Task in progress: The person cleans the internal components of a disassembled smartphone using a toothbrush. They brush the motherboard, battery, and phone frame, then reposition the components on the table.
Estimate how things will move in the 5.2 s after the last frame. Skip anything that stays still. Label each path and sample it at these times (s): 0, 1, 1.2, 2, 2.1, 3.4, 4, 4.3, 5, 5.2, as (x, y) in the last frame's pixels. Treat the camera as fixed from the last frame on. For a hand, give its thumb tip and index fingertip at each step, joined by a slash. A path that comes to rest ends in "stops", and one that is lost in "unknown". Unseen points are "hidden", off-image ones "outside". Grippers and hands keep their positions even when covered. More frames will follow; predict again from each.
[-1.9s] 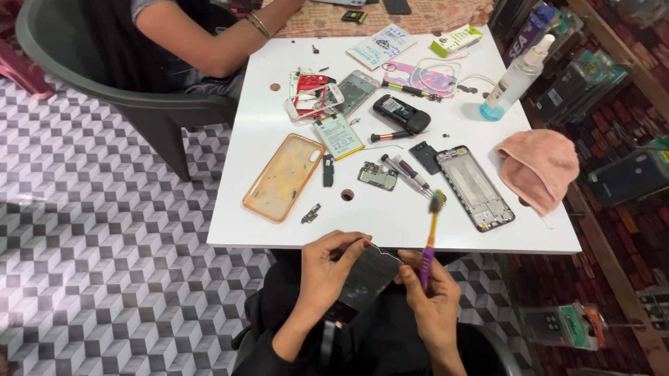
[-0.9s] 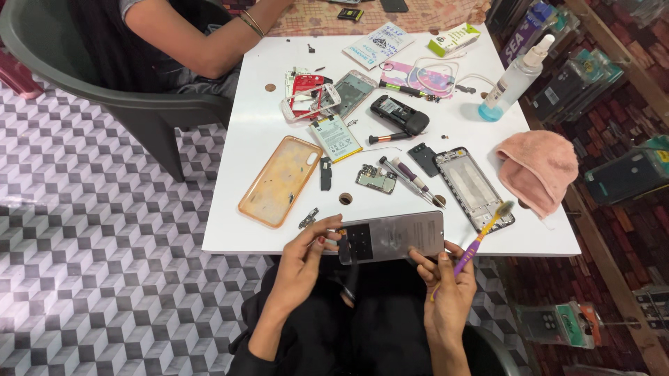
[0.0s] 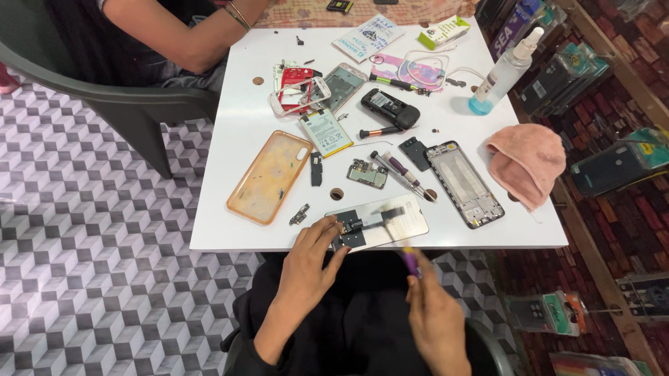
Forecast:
yellow and purple toothbrush: (410, 257) (416, 256) (373, 265) (400, 244) (425, 246) (390, 283) (431, 264) (393, 278) (453, 278) (441, 285)
phone display panel with flex cable: (377, 223) (375, 222) (376, 223) (376, 222) (375, 223) (377, 221) (379, 216) (382, 219) (366, 223) (362, 222)
left hand: (345, 250)/(339, 225) (343, 250)/(334, 221) (345, 251)/(335, 222) (343, 250)/(336, 224) (345, 252)/(337, 225) (349, 255)/(340, 222) (348, 245)/(337, 221) (347, 248)/(339, 220) (389, 256)/(370, 207) (409, 263)/(392, 207)
right hand: (413, 281)/(421, 250) (414, 294)/(415, 260) (393, 295)/(391, 260) (404, 275)/(403, 242) (426, 276)/(430, 245) (400, 313)/(399, 281) (426, 295)/(438, 268) (400, 301)/(404, 275) (455, 308)/(462, 283) (449, 312)/(454, 287)

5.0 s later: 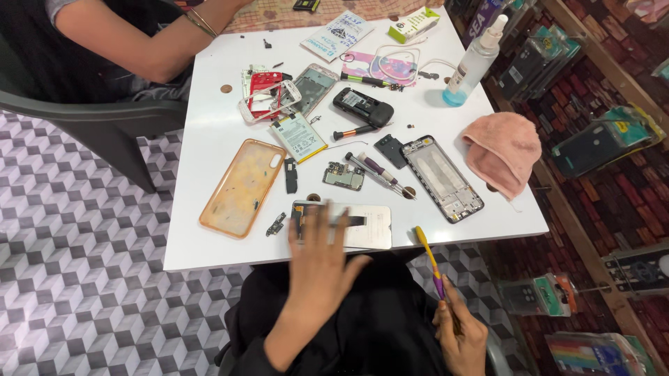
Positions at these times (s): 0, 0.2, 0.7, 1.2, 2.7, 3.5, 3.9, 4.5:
yellow and purple toothbrush: (436, 274) (424, 282) (403, 296) (412, 288) (387, 304) (385, 320) (361, 319) (357, 317)
phone display panel with flex cable: (342, 226) (340, 224) (336, 223) (334, 230) (329, 231) (335, 240) (339, 250) (337, 250)
left hand: (367, 258)/(344, 209) (389, 262)/(369, 207) (358, 259)/(376, 227) (353, 266)/(370, 238) (325, 276)/(317, 263) (319, 270)/(341, 243) (305, 276)/(329, 250) (302, 279)/(325, 247)
right hand: (439, 304)/(445, 279) (433, 308)/(437, 283) (417, 316)/(411, 292) (421, 313)/(416, 290) (400, 322)/(394, 300) (403, 333)/(394, 312) (383, 331)/(373, 311) (382, 324)/(372, 314)

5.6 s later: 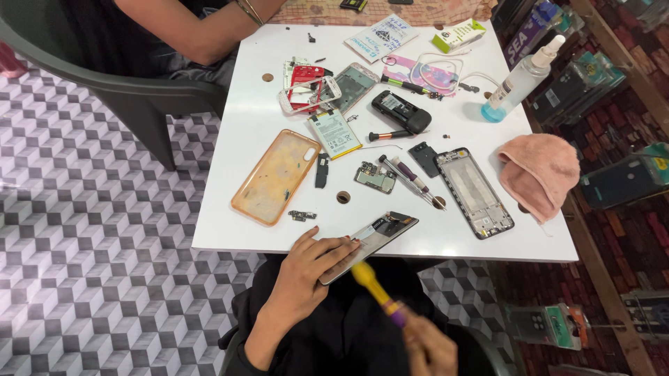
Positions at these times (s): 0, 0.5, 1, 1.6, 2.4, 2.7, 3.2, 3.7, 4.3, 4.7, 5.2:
yellow and purple toothbrush: (391, 307) (435, 274) (386, 314) (428, 285) (397, 318) (388, 330) (404, 330) (412, 328) (407, 331) (410, 325) (410, 324)
phone display panel with flex cable: (368, 247) (367, 247) (368, 249) (367, 245) (380, 253) (375, 256) (374, 254) stops
left hand: (324, 273)/(355, 243) (329, 278)/(355, 243) (350, 269)/(357, 250) (336, 261)/(337, 248) (360, 253)/(387, 237) (369, 255)/(385, 230) (369, 252)/(385, 226) (366, 246)/(383, 223) (362, 247)/(383, 222) stops
right hand: (409, 326)/(404, 307) (442, 304)/(445, 281) (411, 327)/(404, 308) (439, 312)/(437, 292) (412, 340)/(409, 319) (395, 342)/(397, 324) (411, 338)/(410, 324) (416, 334)/(419, 322) (417, 334)/(415, 319) (420, 333)/(421, 316) (416, 329)/(415, 314)

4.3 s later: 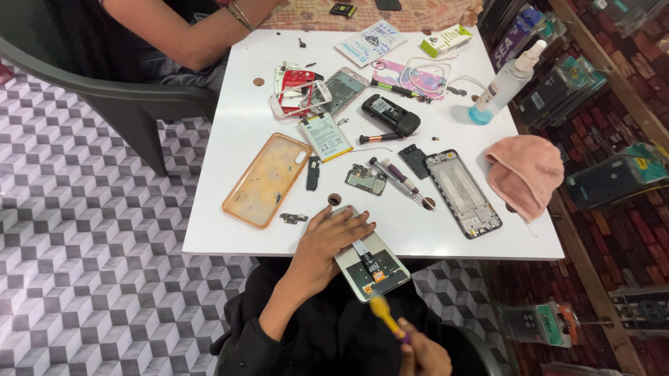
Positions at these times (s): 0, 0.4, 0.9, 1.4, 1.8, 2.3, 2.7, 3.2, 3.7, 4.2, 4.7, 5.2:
yellow and purple toothbrush: (399, 333) (402, 327) (402, 326) (421, 302) (422, 320) (401, 314) (418, 294) (422, 289) (409, 292) (394, 273) (404, 272) (403, 270)
phone display panel with flex cable: (365, 256) (366, 254) (366, 253) (365, 254) (364, 263) (367, 252) (361, 249) (359, 240) (345, 231) (347, 235) (352, 243) (354, 233)
left hand: (353, 249)/(373, 224) (356, 248)/(373, 222) (351, 248)/(371, 221) (342, 249)/(369, 220) (356, 254)/(366, 227) (372, 311)/(378, 242) (383, 276)/(376, 230) (370, 261)/(371, 218) (342, 245)/(371, 225) (366, 257)/(364, 222) (348, 257)/(367, 229) (364, 257)/(368, 229)
right hand: (409, 335)/(407, 321) (412, 334)/(413, 317) (408, 331)/(407, 315) (422, 319)/(420, 302) (424, 331)/(413, 319) (409, 330)/(398, 320) (422, 323)/(423, 301) (430, 320)/(428, 298) (415, 321)/(409, 299) (398, 302)/(404, 272) (412, 295)/(413, 271) (409, 292)/(409, 271)

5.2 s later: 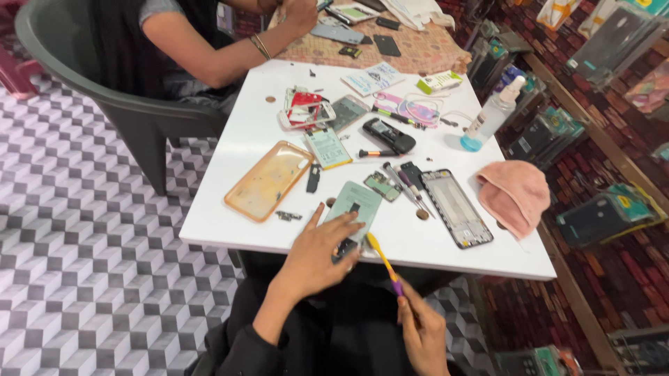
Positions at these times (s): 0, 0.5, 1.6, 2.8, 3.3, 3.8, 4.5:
yellow and purple toothbrush: (394, 278) (380, 287) (440, 348) (397, 336) (416, 331) (387, 265) (427, 239)
phone display panel with flex cable: (349, 218) (359, 221) (362, 226) (365, 206) stops
black and silver phone frame: (457, 208) (457, 208) (457, 208) (426, 229) (382, 231) (378, 230) (377, 231)
left hand: (357, 252)/(363, 225) (348, 266)/(372, 223) (377, 237)/(385, 222) (392, 231)/(402, 219) (340, 228)/(348, 214) (362, 263)/(351, 200) (360, 263)/(349, 203)
right hand: (399, 301)/(400, 280) (386, 305)/(390, 280) (424, 343)/(422, 333) (389, 345)/(382, 338) (402, 345)/(417, 326) (396, 293)/(398, 263) (420, 272)/(418, 246)

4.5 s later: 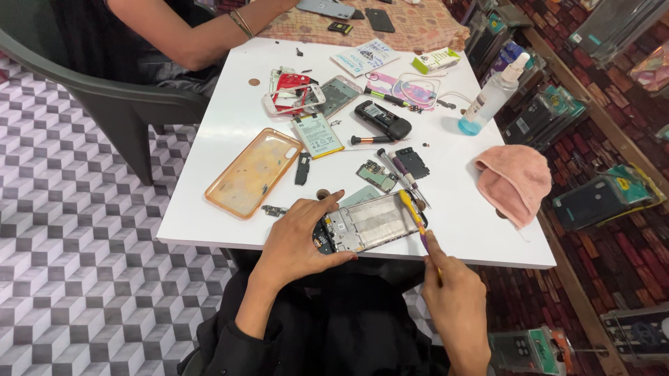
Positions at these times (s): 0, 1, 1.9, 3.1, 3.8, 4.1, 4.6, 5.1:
yellow and purple toothbrush: (423, 232) (446, 249) (434, 223) (442, 217) (448, 211) (448, 213) (445, 228) (478, 247)
right hand: (417, 267)/(415, 239) (455, 277)/(456, 249) (445, 249)/(443, 224) (458, 239)/(453, 219) (471, 231)/(465, 213) (470, 238)/(464, 218) (462, 249)/(455, 226) (497, 277)/(494, 254)

